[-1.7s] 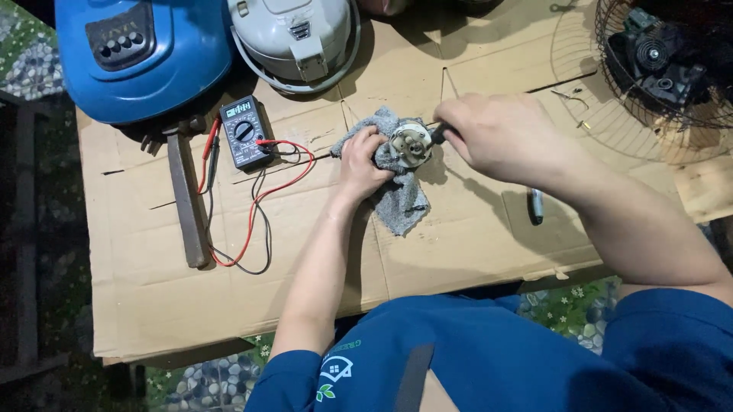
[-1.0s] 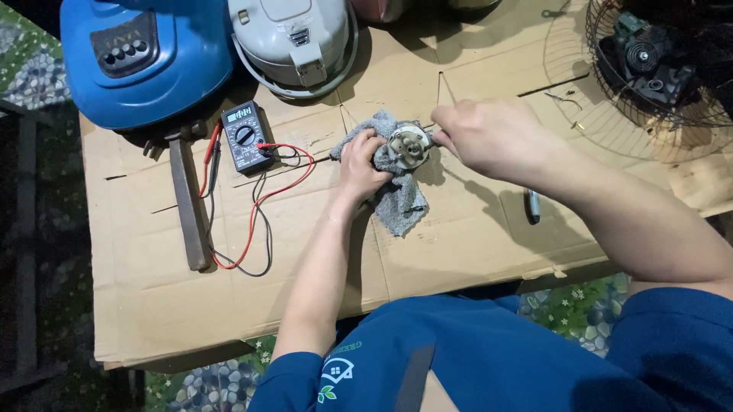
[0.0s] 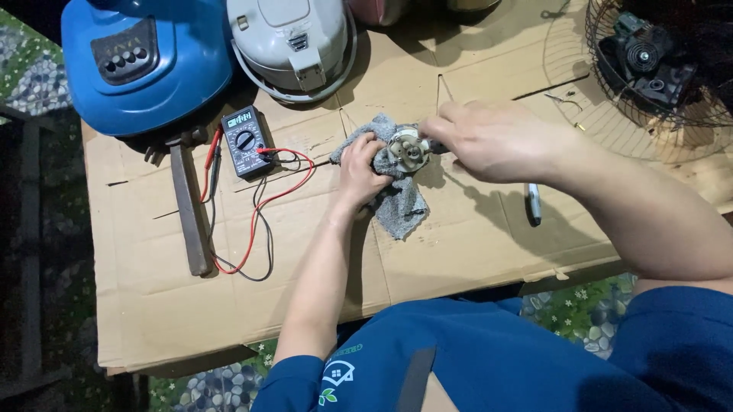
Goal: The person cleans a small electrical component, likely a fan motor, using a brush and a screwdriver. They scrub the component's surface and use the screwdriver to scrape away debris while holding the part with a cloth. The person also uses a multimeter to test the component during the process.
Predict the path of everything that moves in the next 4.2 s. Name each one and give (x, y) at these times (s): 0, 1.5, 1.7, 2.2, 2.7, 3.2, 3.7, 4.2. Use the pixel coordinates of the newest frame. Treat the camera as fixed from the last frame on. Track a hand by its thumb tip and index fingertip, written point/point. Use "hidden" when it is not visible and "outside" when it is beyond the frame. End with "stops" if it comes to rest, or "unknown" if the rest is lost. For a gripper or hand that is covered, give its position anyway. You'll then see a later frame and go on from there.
black-handled screwdriver: (438, 147) (439, 144) (478, 103) (423, 157) (421, 158) (420, 159) (424, 161) hidden
right hand: (455, 163)/(440, 136) (444, 155)/(458, 137) (456, 108)/(489, 93) (421, 166)/(420, 154) (414, 174)/(413, 165) (396, 173)/(438, 153) (413, 170)/(424, 152) (411, 159)/(414, 156)

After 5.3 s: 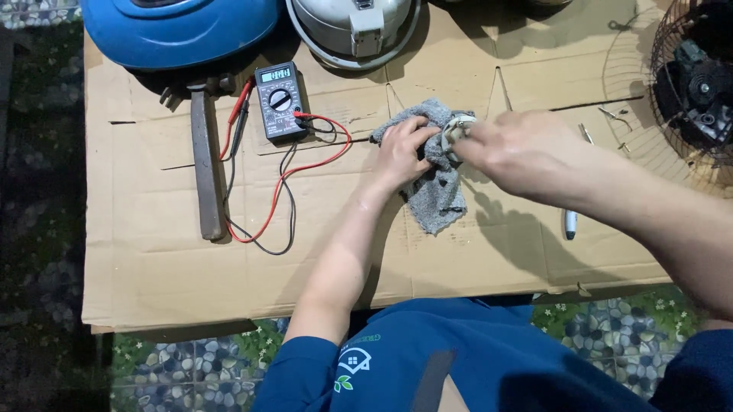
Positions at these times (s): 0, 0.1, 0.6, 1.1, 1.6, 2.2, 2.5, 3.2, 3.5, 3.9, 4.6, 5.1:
black-handled screwdriver: hidden hidden (473, 148) (487, 149) (503, 150) (471, 210) stops
thin clear-handled tester screwdriver: (586, 135) (586, 135) (586, 135) (586, 135) (586, 135) (586, 135) (595, 164) (593, 160) (516, 161) (522, 153) (519, 159) hidden
right hand: (479, 151)/(484, 156) (472, 165)/(485, 172) (475, 168)/(482, 139) (480, 151)/(478, 145) (505, 157)/(530, 140) (597, 186)/(619, 174) (623, 183)/(623, 185) (601, 157)/(609, 155) (530, 156)/(533, 154) (529, 143)/(534, 143) (514, 159)/(515, 155) (516, 157)/(503, 143)

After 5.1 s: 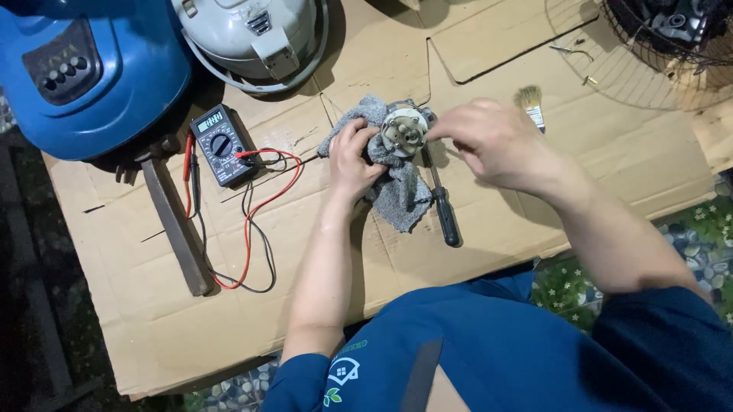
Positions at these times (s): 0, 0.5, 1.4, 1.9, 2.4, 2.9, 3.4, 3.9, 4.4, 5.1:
thin clear-handled tester screwdriver: hidden hidden hidden (463, 124) (454, 125) (459, 125) (456, 128) (456, 122) (437, 131) (443, 129)
right hand: (451, 143)/(432, 134) (440, 124)/(441, 124) (428, 183)/(417, 163) (452, 120)/(460, 118) (436, 118)/(448, 116) (440, 118)/(454, 115) (442, 135)/(440, 126) (453, 118)/(460, 109) (440, 127)/(458, 121) (456, 124)/(463, 128)

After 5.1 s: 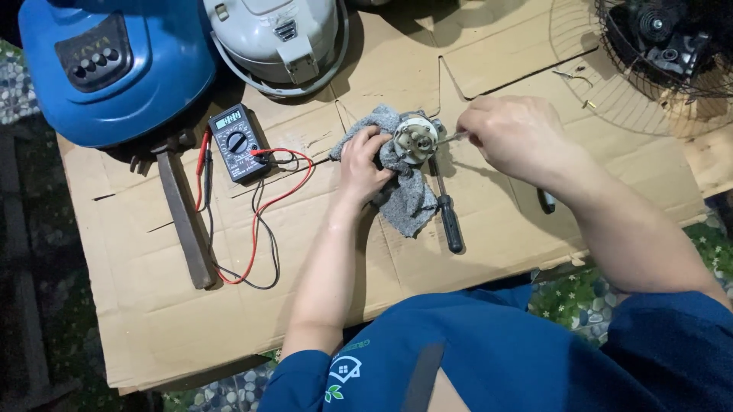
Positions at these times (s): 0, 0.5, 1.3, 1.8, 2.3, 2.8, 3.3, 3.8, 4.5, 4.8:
thin clear-handled tester screwdriver: (456, 137) (443, 114) hidden hidden hidden hidden hidden hidden hidden hidden
right hand: (469, 133)/(475, 137) (453, 112)/(457, 105) (419, 159)/(430, 158) (413, 156)/(433, 160) (418, 151)/(422, 151) (415, 158)/(426, 160) (425, 151)/(413, 146) (419, 153)/(418, 151) (419, 162)/(424, 158) (420, 156)/(425, 162)

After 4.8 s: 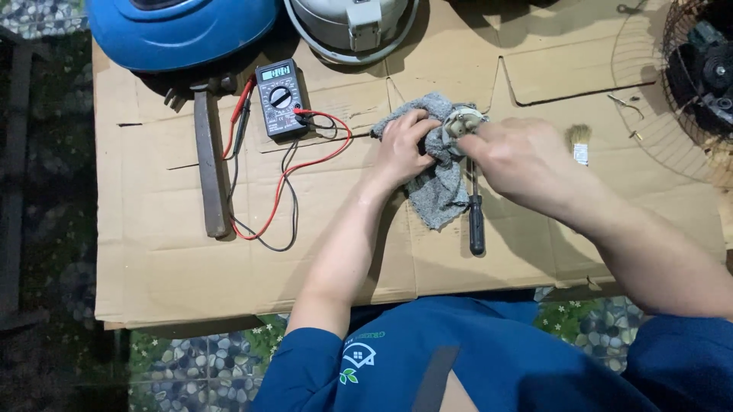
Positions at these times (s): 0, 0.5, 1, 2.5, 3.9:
thin clear-handled tester screwdriver: hidden hidden (495, 116) (530, 159) (631, 90)
small round metal motor: (463, 127) (462, 128) (467, 140) (451, 157) (458, 154)
left hand: (432, 154)/(438, 126) (428, 156)/(439, 127) (438, 155)/(440, 131) (422, 167)/(434, 141) (420, 163)/(440, 137)
right hand: (478, 146)/(480, 153) (486, 141)/(479, 155) (513, 117)/(517, 112) (514, 161)/(516, 155) (650, 100)/(649, 97)

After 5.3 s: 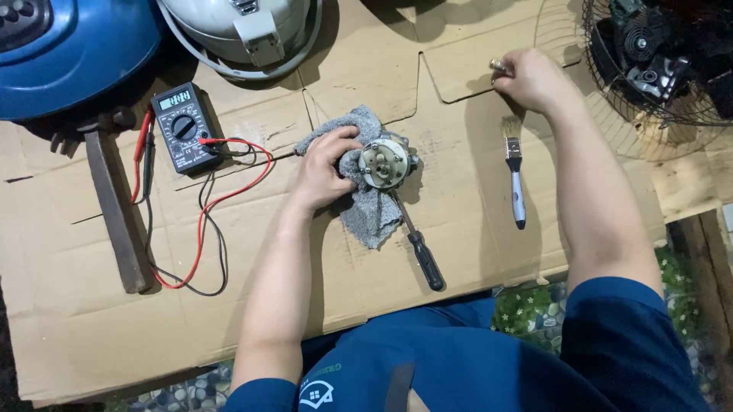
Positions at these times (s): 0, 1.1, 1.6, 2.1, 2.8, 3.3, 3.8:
thin clear-handled tester screwdriver: (500, 66) (519, 116) (473, 122) (610, 149) (527, 90) (514, 89) (452, 160)
right hand: (498, 82)/(503, 83) (526, 128)/(510, 110) (480, 122)/(477, 115) (606, 159)/(603, 148) (513, 102)/(515, 108) (507, 102)/(520, 107) (463, 170)/(458, 164)

